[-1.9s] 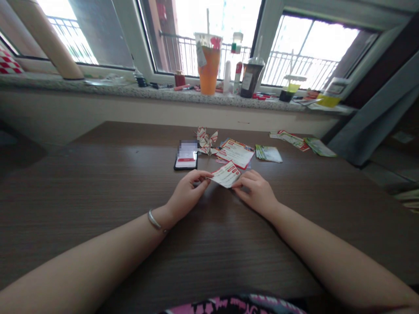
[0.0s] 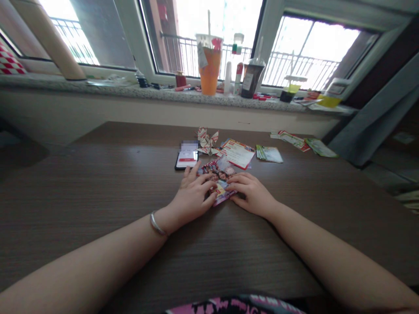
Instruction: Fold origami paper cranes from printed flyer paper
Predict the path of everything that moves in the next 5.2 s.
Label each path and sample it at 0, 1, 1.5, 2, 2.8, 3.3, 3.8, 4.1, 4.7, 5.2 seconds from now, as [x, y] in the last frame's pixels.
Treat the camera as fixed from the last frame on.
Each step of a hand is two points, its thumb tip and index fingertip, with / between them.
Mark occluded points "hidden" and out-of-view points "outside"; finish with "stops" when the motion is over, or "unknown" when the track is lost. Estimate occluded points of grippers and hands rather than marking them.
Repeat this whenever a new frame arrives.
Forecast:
left hand: [216, 193]/[219, 187] [219, 198]/[226, 194] [220, 204]/[228, 206] [225, 212]/[230, 205] [224, 212]/[231, 205] [223, 214]/[235, 210] [222, 217]/[237, 211] [222, 218]/[237, 210] [222, 217]/[235, 206] [223, 215]/[231, 198]
right hand: [232, 197]/[225, 191] [234, 197]/[228, 194] [233, 195]/[228, 192] [237, 194]/[234, 192] [237, 189]/[234, 190] [238, 186]/[235, 185] [237, 185]/[237, 183] [237, 183]/[237, 184] [238, 185]/[235, 184] [235, 188]/[236, 184]

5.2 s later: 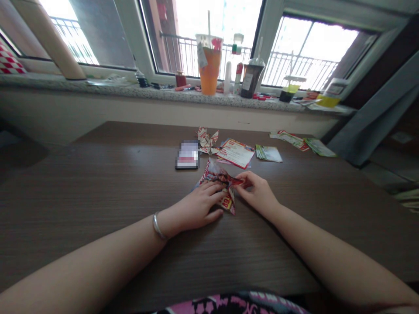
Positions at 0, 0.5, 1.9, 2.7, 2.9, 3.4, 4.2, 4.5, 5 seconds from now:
creased printed flyer sheet: [222, 181] [222, 181] [223, 181] [225, 190] [225, 189] [221, 192] [218, 187] stops
left hand: [224, 213]/[231, 197] [222, 212]/[231, 190] [223, 212]/[232, 193] [225, 211]/[230, 175] [225, 205]/[228, 173] [223, 206]/[227, 177] [219, 195]/[222, 175] [220, 195]/[219, 182] [219, 198]/[222, 172]
right hand: [235, 187]/[236, 182] [235, 188]/[236, 188] [234, 182]/[235, 180] [233, 188]/[230, 182] [233, 190]/[230, 186] [233, 190]/[232, 192] [234, 189]/[232, 187] [230, 195]/[228, 189] [231, 187]/[228, 183]

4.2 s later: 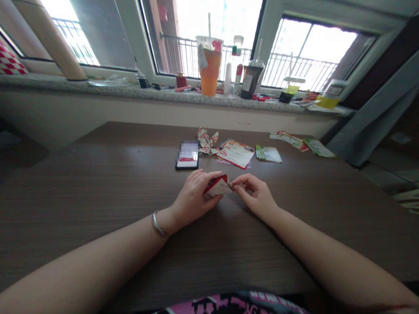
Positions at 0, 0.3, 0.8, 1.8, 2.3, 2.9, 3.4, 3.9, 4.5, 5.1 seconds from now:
creased printed flyer sheet: [218, 186] [217, 188] [219, 185] [222, 187] [223, 182] [227, 177] [235, 178] [233, 184] [231, 194] [230, 196]
left hand: [218, 194]/[221, 174] [220, 194]/[218, 181] [219, 197]/[222, 172] [217, 187]/[223, 185] [222, 195]/[222, 187] [224, 200]/[225, 198] [219, 191]/[221, 191] [221, 193]/[223, 191] [219, 193]/[220, 196] [219, 194]/[220, 196]

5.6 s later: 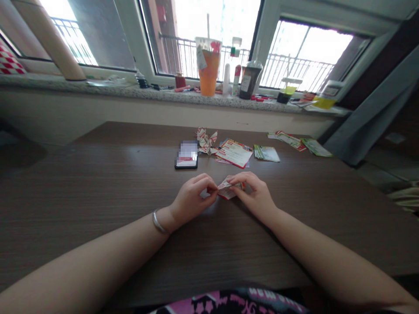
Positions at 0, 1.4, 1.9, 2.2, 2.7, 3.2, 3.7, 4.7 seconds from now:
creased printed flyer sheet: [227, 188] [221, 191] [223, 186] [223, 190] [223, 192] [223, 187] [228, 184] [225, 172]
left hand: [216, 190]/[216, 194] [219, 196]/[218, 200] [219, 195]/[217, 201] [218, 195]/[217, 201] [217, 193]/[215, 199] [217, 192]/[216, 198] [213, 182]/[214, 183] [208, 177]/[210, 179]
right hand: [232, 187]/[231, 186] [226, 196]/[224, 196] [231, 195]/[228, 196] [232, 194]/[230, 195] [234, 192]/[231, 192] [231, 190]/[228, 189] [239, 179]/[239, 182] [236, 184]/[237, 186]

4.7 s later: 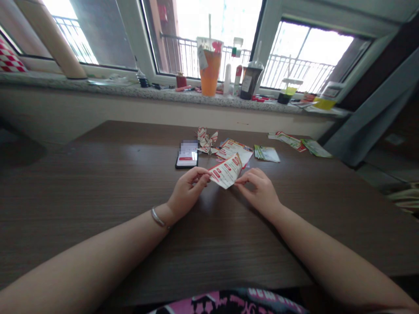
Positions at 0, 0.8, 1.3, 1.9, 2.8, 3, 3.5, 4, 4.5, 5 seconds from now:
creased printed flyer sheet: [226, 172] [222, 186] [222, 177] [222, 178] [219, 179] stops
left hand: [209, 177]/[210, 178] [212, 186]/[214, 182] [212, 184]/[214, 176] [213, 184]/[219, 186] [219, 200]/[222, 201] [220, 201]/[222, 203] [221, 203]/[225, 203] [222, 211]/[231, 207] [223, 212]/[231, 212] [222, 208]/[231, 211]
right hand: [237, 183]/[237, 185] [235, 187]/[230, 182] [234, 186]/[232, 187] [232, 196]/[229, 196] [236, 193]/[234, 195] [236, 193]/[234, 195] [235, 190]/[233, 191] [234, 188]/[233, 190] [233, 189]/[231, 189] [236, 181]/[235, 178]

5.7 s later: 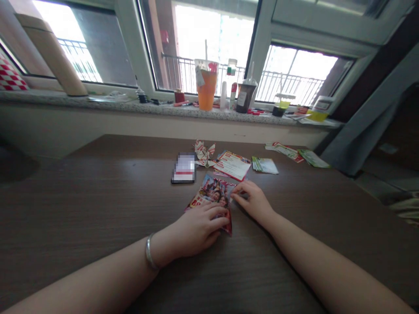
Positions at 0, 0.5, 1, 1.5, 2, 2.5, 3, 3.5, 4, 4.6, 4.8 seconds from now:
creased printed flyer sheet: [214, 197] [217, 197] [219, 195] [220, 195] [221, 193] [225, 206] [219, 206] [216, 201] [214, 203] [211, 206] [212, 209]
left hand: [220, 232]/[232, 228] [221, 231]/[231, 224] [221, 230]/[232, 219] [220, 229]/[232, 214] [216, 225]/[229, 203] [212, 219]/[225, 189] [215, 216]/[219, 183] [216, 209]/[216, 182] [218, 209]/[214, 200] [218, 210]/[213, 206] [218, 214]/[219, 203]
right hand: [234, 194]/[234, 196] [236, 198]/[232, 200] [234, 200]/[233, 201] [233, 202]/[232, 199] [233, 199]/[231, 198] [231, 204]/[226, 202] [229, 208]/[229, 210] [230, 205]/[229, 205] [231, 206]/[228, 204] [229, 210]/[228, 212] [229, 210]/[228, 213]

